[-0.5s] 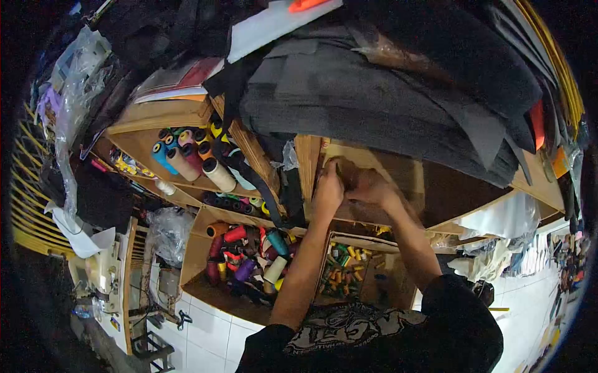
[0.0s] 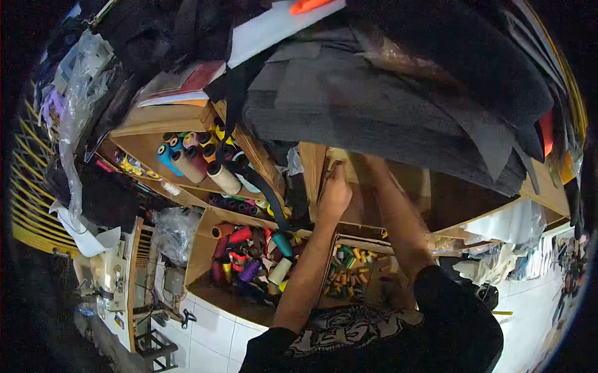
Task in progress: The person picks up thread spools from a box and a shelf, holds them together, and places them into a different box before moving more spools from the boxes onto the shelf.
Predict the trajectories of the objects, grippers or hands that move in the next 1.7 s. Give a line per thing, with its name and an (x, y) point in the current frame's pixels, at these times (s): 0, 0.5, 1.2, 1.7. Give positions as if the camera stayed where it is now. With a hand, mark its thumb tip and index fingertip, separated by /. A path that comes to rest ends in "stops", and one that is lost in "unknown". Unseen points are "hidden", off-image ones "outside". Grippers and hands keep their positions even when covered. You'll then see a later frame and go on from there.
bunch of small yellow thread spools: (335, 165) (332, 162) (333, 140) (333, 140)
left hand: (342, 179)/(342, 161) (342, 180)/(342, 162) (349, 187)/(352, 177) (349, 277)/(346, 279)
right hand: (353, 135)/(366, 124) (351, 134)/(362, 126) (403, 242)/(395, 240) (366, 286)/(367, 278)

